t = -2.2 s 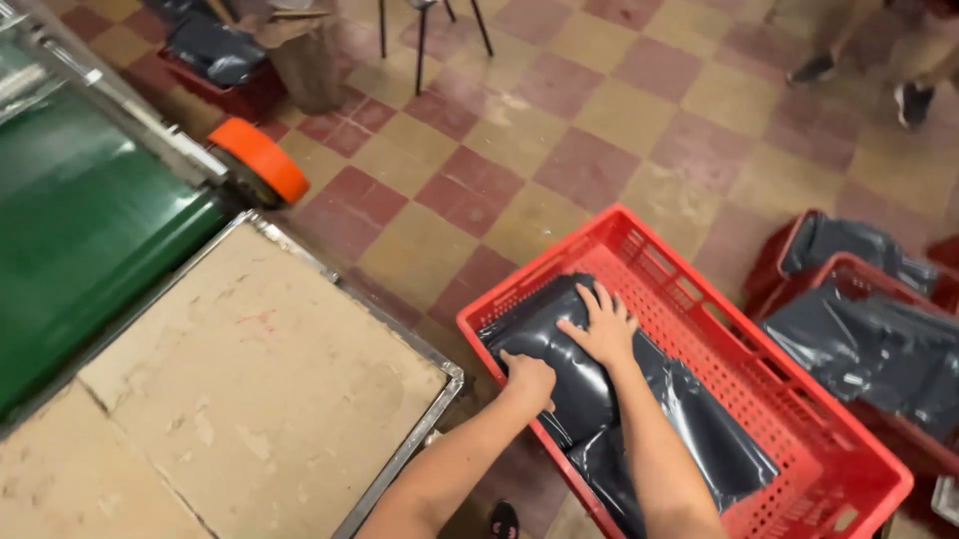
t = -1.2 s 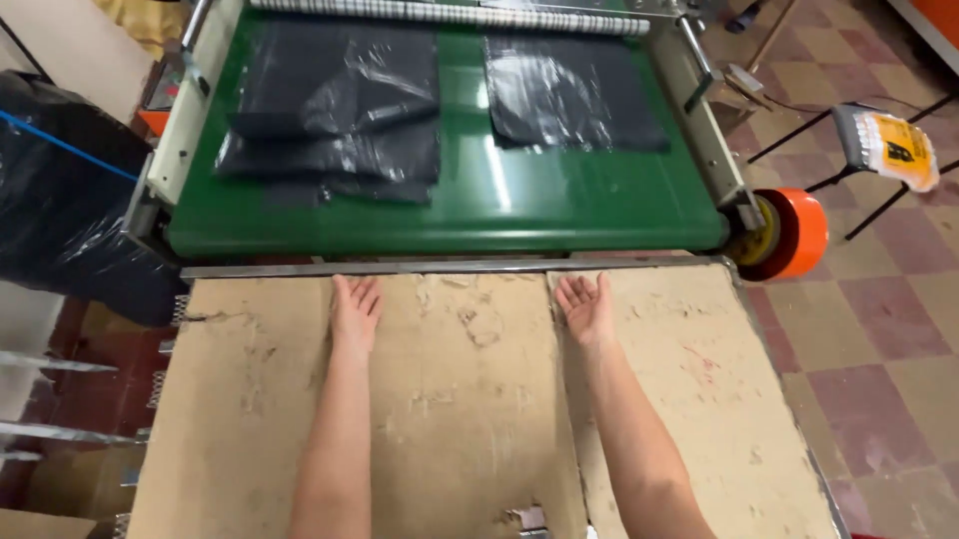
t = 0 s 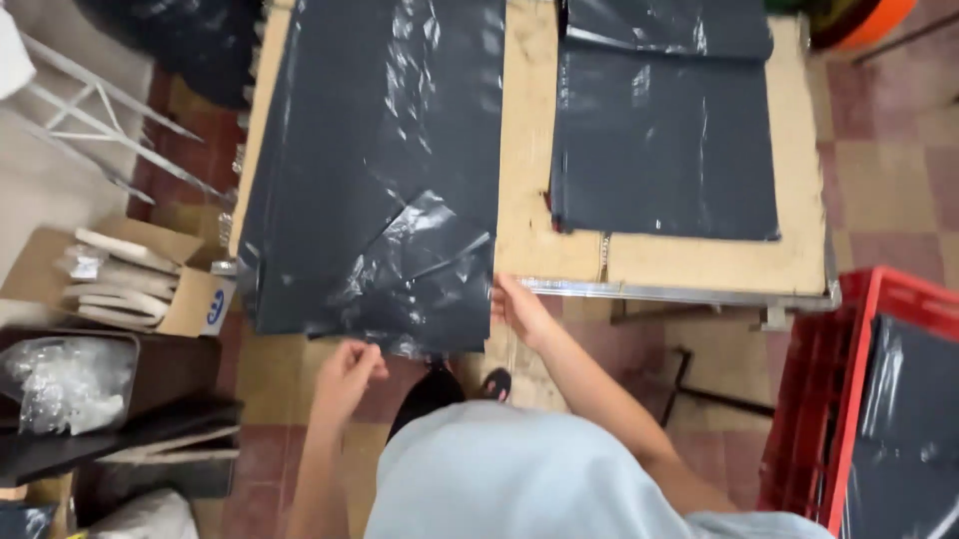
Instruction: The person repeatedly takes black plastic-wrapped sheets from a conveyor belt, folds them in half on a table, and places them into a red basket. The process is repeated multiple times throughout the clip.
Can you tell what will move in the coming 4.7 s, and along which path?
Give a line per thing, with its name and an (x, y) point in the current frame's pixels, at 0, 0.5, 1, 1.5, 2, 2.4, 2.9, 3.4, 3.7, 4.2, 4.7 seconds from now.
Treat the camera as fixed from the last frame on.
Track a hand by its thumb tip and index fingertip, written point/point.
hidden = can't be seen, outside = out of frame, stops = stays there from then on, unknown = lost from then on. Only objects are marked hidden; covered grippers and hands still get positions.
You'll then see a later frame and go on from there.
black plastic sheet stack: (382, 172) (371, 203) (378, 190) (376, 174) (372, 163) (366, 217) (412, 120) (414, 76) (408, 74) (392, 96) (413, 111)
left hand: (381, 339)/(374, 345) (411, 289)/(405, 278) (284, 290)/(249, 285) (271, 281)/(265, 284) (235, 278)/(224, 278) (221, 320)/(216, 320) (232, 25)/(252, 33) (298, 131)/(287, 143) (305, 156)/(287, 158) (314, 176)/(293, 141) (417, 103)/(413, 88)
right hand: (498, 271)/(488, 280) (474, 307)/(490, 283) (477, 296)/(478, 304) (472, 301)/(487, 297) (445, 302)/(453, 289) (464, 333)/(460, 309) (547, 46)/(529, 36) (509, 157)/(527, 163) (498, 178)/(520, 159) (501, 211)/(515, 183) (491, 33)/outside

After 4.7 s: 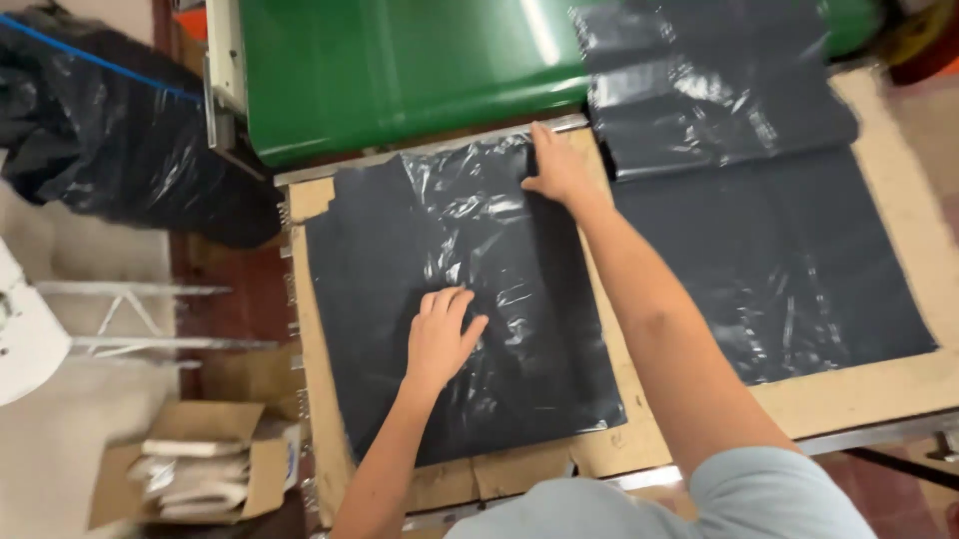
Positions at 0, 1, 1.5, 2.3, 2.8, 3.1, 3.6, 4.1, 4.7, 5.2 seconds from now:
black plastic sheet stack: (465, 292) (454, 369) (459, 366) (515, 368) (514, 382) (510, 382) (484, 355) stops
black plastic sheet stack: (742, 187) (742, 187) (742, 187) (742, 187) (742, 187) (742, 187) (708, 193) (658, 197) (690, 220) (753, 367)
left hand: (484, 321)/(472, 299) (352, 333)/(327, 323) (417, 399)/(383, 356) (429, 347)/(426, 347) (482, 332)/(498, 300) (478, 327)/(474, 304) (458, 299)/(438, 279) (727, 399)/(709, 331) (691, 419)/(713, 393) outside
right hand: (527, 186)/(535, 129) (545, 420)/(548, 387) (545, 334)/(559, 292) (551, 423)/(546, 415) (573, 408)/(601, 357) (578, 403)/(582, 372) (746, 345)/(764, 327) (860, 286)/(881, 292) outside outside

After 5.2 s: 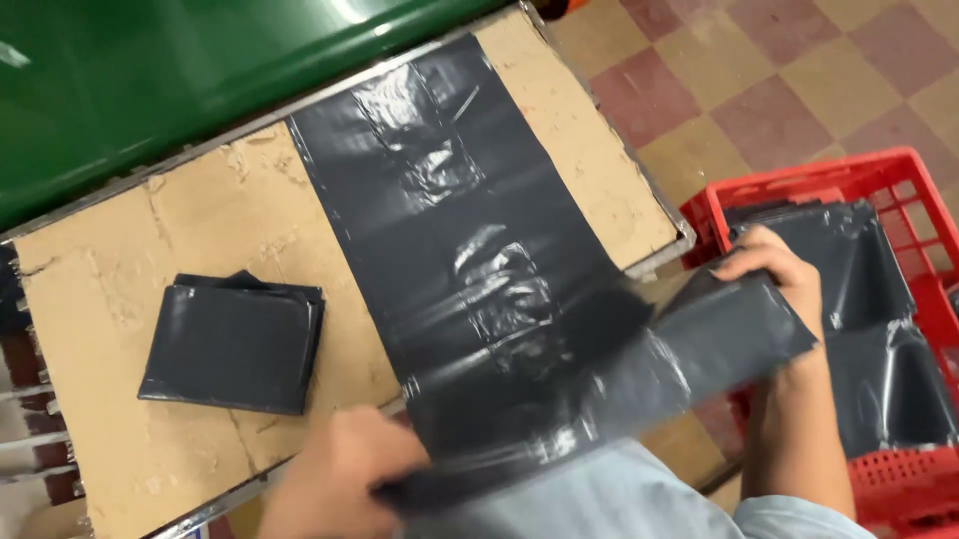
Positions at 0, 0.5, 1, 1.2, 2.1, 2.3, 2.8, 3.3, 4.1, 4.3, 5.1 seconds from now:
black plastic sheet stack: (494, 284) (431, 157) (436, 164) (439, 161) (445, 221) (451, 218) (482, 227) (511, 199) (215, 304) (201, 334) (205, 331)
left hand: (417, 478)/(415, 474) (293, 167)/(333, 183) (344, 217)/(340, 217) (347, 208)/(337, 219) (345, 234)/(340, 236) (406, 299)/(386, 295) (481, 257)/(469, 271) (457, 198)/(434, 203) (146, 334)/(118, 317) (156, 330)/(142, 320) (189, 303)/(157, 298)
right hand: (716, 273)/(717, 275) (473, 69)/(479, 59) (459, 71)/(464, 26) (455, 82)/(448, 43) (552, 223)/(536, 223) (535, 236)/(524, 223) (492, 308)/(477, 295) (552, 251)/(541, 257) (342, 310)/(342, 297) (290, 335)/(299, 328) (246, 418)/(212, 366)

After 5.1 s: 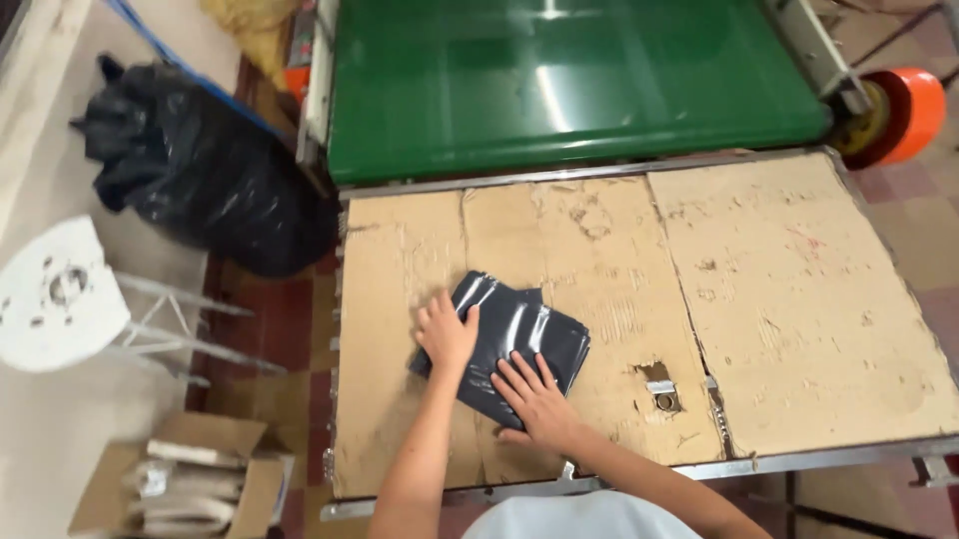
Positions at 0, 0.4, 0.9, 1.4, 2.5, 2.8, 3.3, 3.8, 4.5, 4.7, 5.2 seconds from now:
black plastic sheet stack: (494, 359) (552, 376) (952, 492) outside hidden hidden hidden hidden hidden hidden hidden
black plastic sheet stack: (512, 344) (537, 369) (873, 452) outside outside outside stops
black plastic sheet stack: hidden hidden hidden hidden hidden hidden (465, 17) (448, 112) (488, 371) (488, 387) (480, 402)
black plastic sheet stack: hidden hidden hidden hidden hidden hidden (669, 2) (667, 65) (751, 341) stops
left hand: (474, 308)/(445, 292) (529, 333)/(523, 316) outside outside outside (794, 374)/(784, 370) (480, 194)/(488, 202) (455, 193)/(452, 202) outside (453, 496)/(428, 498) (405, 433)/(399, 426)
right hand: (495, 434)/(491, 374) (574, 371)/(602, 313) (947, 510)/(941, 514) outside outside outside (716, 190)/(689, 195) (705, 181)/(703, 187) (616, 407)/(590, 405) (596, 440)/(606, 397) (576, 436)/(596, 426)

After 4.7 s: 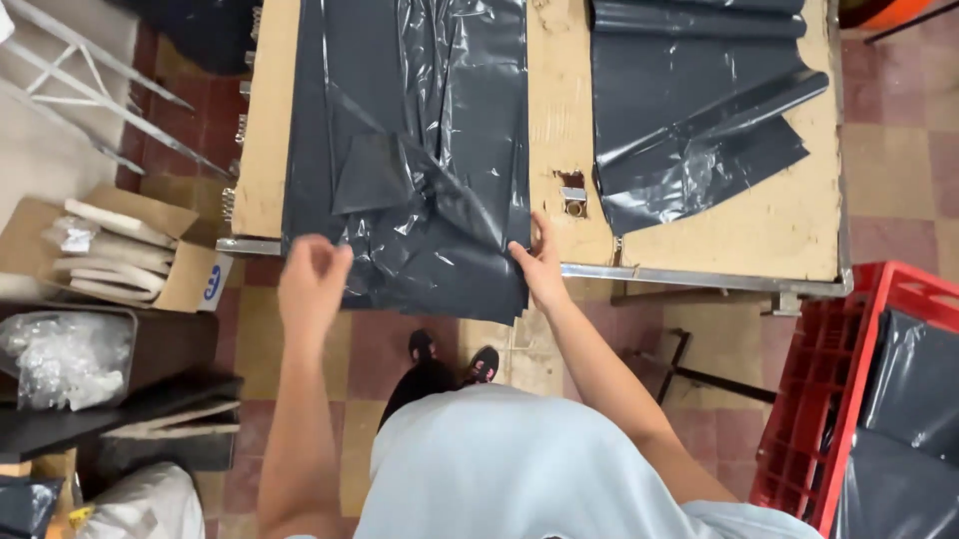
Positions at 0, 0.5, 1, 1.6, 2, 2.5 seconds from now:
black plastic sheet stack: (412, 165) (401, 178) (399, 182) (394, 180) (388, 188) (388, 159)
left hand: (354, 248)/(332, 251) (323, 201)/(317, 193) (312, 183)/(305, 179) (380, 241)/(382, 238) (371, 280)/(376, 269) (295, 247)/(275, 254)
right hand: (512, 245)/(533, 210) (495, 241)/(517, 239) (507, 247)/(517, 248) (507, 239)/(518, 241) (509, 237)/(515, 239) (506, 241)/(525, 213)

